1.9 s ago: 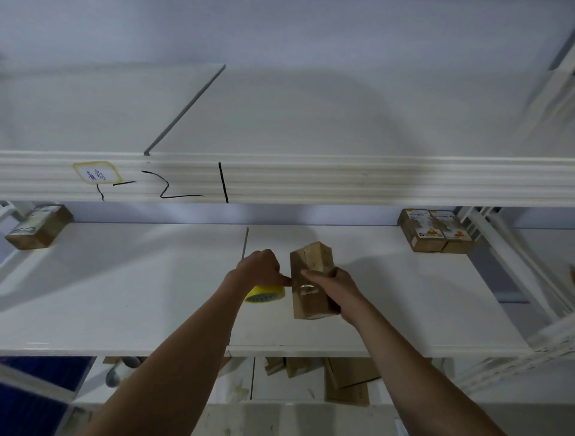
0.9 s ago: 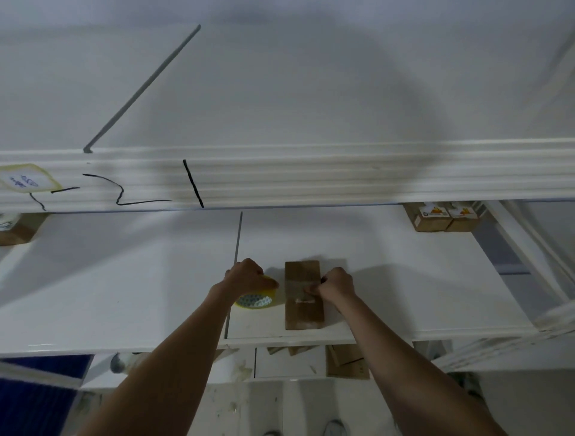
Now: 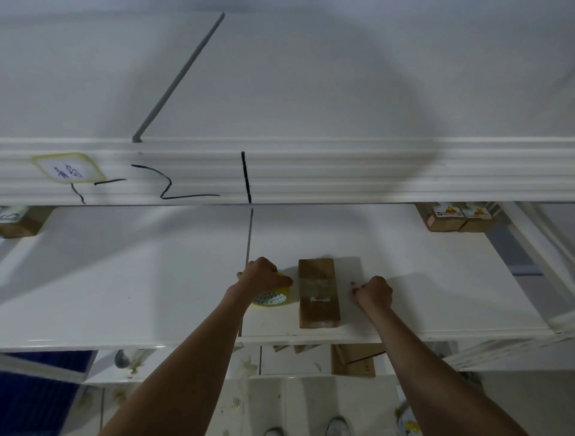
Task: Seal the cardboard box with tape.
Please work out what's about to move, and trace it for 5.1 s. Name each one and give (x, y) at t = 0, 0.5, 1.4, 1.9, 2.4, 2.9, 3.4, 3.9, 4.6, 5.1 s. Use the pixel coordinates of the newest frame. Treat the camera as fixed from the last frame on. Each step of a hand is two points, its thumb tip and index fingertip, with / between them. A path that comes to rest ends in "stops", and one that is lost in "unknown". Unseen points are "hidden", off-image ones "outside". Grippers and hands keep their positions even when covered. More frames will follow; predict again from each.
yellow tape roll: (271, 296) (271, 296) (266, 294) (265, 295) (266, 296) (266, 299) (256, 307) (267, 312) (253, 326) (248, 342)
small pink box cutter: (355, 289) (312, 272) (301, 284) (301, 286) (310, 285) (316, 281) (329, 270) (356, 293) (360, 296) (360, 296)
left hand: (289, 277)/(277, 277) (291, 278)/(278, 280) (287, 276)/(275, 282) (289, 277)/(276, 285) (291, 277)/(283, 276) (289, 277)/(292, 280) (266, 274)/(270, 277) (270, 277)/(275, 278) (255, 287)/(263, 288) (263, 318)/(258, 306)
right hand: (352, 288)/(361, 294) (307, 269)/(307, 269) (297, 276)/(294, 282) (291, 278)/(292, 284) (298, 282)/(299, 286) (312, 276)/(314, 278) (329, 269)/(328, 267) (351, 288)/(357, 301) (268, 287)/(269, 291) (268, 297)/(273, 297)

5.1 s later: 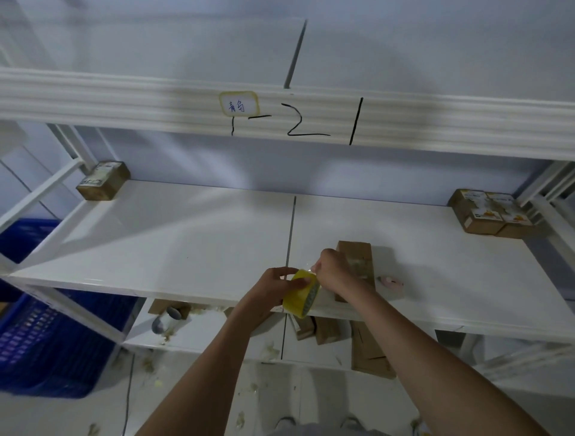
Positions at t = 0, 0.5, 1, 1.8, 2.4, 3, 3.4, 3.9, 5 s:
brown cardboard box with label: (357, 268) (357, 268) (357, 268) (357, 268) (354, 272) (352, 272) (353, 271) (349, 270) (340, 232)
yellow tape roll: (301, 293) (297, 321) (297, 333) stops
left hand: (311, 280)/(303, 274) (308, 296)/(289, 306) (306, 301)/(290, 316) (296, 306)/(283, 316) (330, 259)/(323, 267) (338, 267)/(333, 273) (332, 267)/(329, 268) (331, 255)/(326, 260) (350, 228)/(336, 224)
right hand: (314, 266)/(317, 267) (314, 274)/(311, 272) (306, 286)/(305, 285) (305, 276)/(313, 277) (363, 255)/(374, 250) (352, 266)/(365, 266) (355, 267)/(368, 266) (352, 265)/(360, 275) (373, 227)/(366, 225)

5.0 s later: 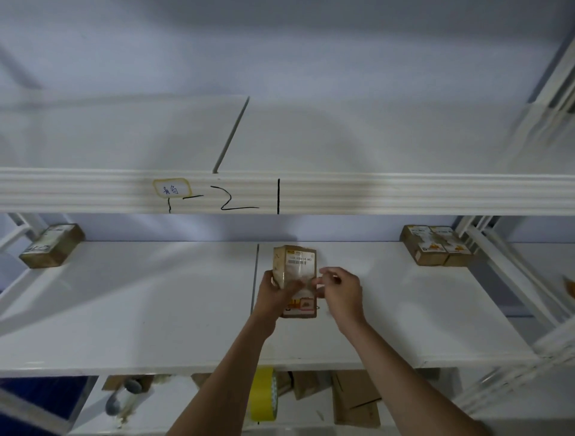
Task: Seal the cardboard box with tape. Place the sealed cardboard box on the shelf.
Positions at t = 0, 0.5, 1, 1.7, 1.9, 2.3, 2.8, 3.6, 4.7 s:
brown cardboard box with label: (296, 281) (303, 282) (299, 284) (196, 311) (140, 314) (74, 306) (62, 266) (40, 284) (60, 249)
left hand: (305, 277)/(292, 274) (304, 275)/(303, 279) (290, 275)/(289, 269) (179, 305)/(165, 297) (117, 309)/(110, 299) (45, 305)/(44, 295) (39, 263)/(35, 257) (15, 280)/(22, 275) (37, 276)/(50, 254)
right hand: (326, 273)/(320, 272) (310, 271)/(306, 272) (307, 272)/(299, 278) (202, 299)/(203, 288) (146, 301)/(152, 289) (76, 292)/(87, 285) (65, 252)/(75, 251) (9, 318)/(63, 275) (66, 284)/(73, 254)

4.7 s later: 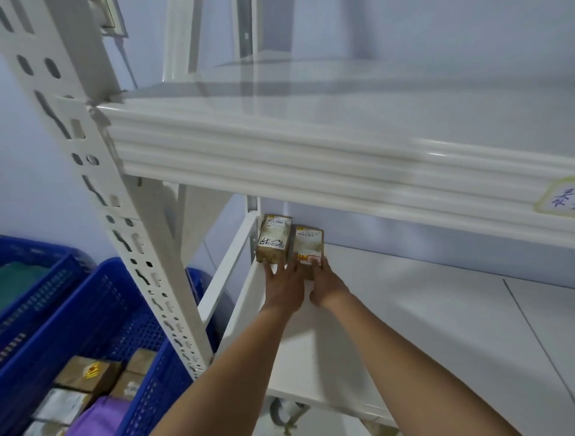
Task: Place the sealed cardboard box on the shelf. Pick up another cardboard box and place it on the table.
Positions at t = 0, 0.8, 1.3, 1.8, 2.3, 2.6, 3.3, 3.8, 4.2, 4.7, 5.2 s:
left hand: (295, 279)/(300, 254) (340, 272)/(333, 250) outside/(572, 351) outside outside outside outside outside outside outside outside
right hand: (316, 293)/(314, 257) (352, 273)/(368, 249) outside outside outside outside outside outside outside outside outside

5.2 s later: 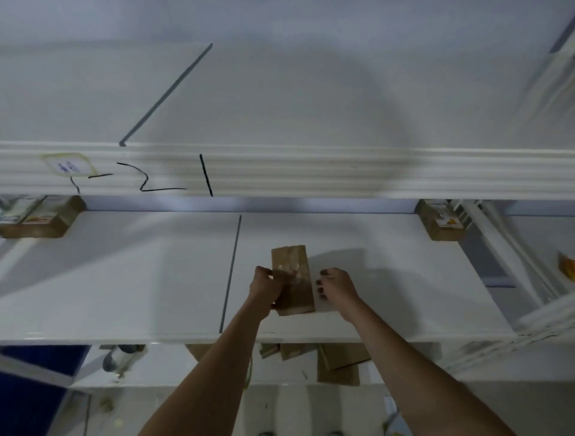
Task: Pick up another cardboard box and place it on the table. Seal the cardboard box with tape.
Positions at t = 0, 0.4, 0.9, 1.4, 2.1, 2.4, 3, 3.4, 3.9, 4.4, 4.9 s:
brown cardboard box with label: (292, 280) (300, 292) stops
yellow tape roll: (248, 373) (248, 373) (248, 373) (248, 373) (235, 367) (236, 366) (237, 367) (238, 373) (234, 376) (225, 412) (224, 413)
small pink box cutter: (336, 299) (336, 299) (348, 290) (352, 296) (347, 291) (339, 279) (279, 314) (270, 328) (262, 326) (258, 333) (252, 334)
left hand: (296, 273)/(277, 274) (298, 285)/(281, 283) (285, 280)/(273, 281) (217, 323)/(215, 339) (242, 347)/(237, 349) (241, 344)/(235, 347) (240, 338)/(232, 350) (240, 342)/(233, 350) (243, 365)/(242, 356) (237, 384)/(235, 393) (229, 391)/(234, 388)
right hand: (323, 280)/(318, 276) (334, 298)/(341, 295) (347, 286)/(358, 285) (317, 300)/(322, 293) (344, 297)/(349, 299) (338, 283)/(339, 277) (275, 312)/(271, 315) (267, 323)/(263, 331) (258, 322)/(256, 326) (256, 329)/(251, 336) (251, 331)/(246, 340)

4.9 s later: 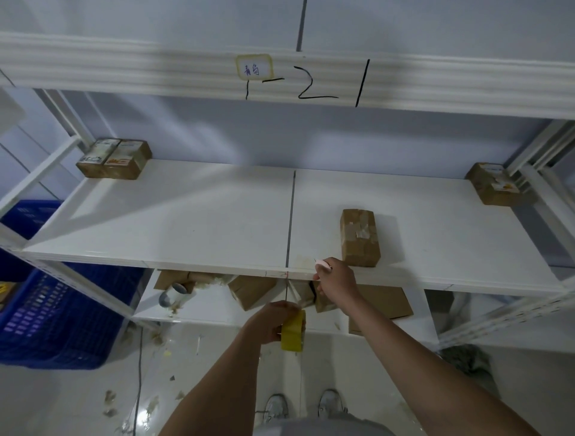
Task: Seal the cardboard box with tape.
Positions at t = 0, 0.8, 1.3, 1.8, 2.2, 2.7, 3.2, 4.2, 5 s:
yellow tape roll: (293, 330) (290, 341) (290, 344) (292, 345) (283, 359) (325, 315) (343, 281) (297, 265) (251, 299)
small pink box cutter: (323, 265) (303, 296) (296, 306) (296, 309) (330, 304) (401, 262) (402, 260) (408, 263) (408, 263)
left hand: (299, 311)/(302, 311) (290, 310)/(297, 320) (295, 316)/(297, 322) (296, 318)/(293, 325) (294, 332)/(287, 337) (329, 289)/(328, 291) (342, 256)/(349, 259) (300, 249)/(294, 236) (254, 267)/(243, 277)
right hand: (321, 263)/(316, 271) (297, 299)/(296, 293) (291, 307)/(293, 312) (297, 309)/(299, 303) (329, 308)/(323, 307) (396, 264)/(395, 259) (402, 256)/(409, 258) (301, 237)/(300, 236) (260, 264)/(256, 265)

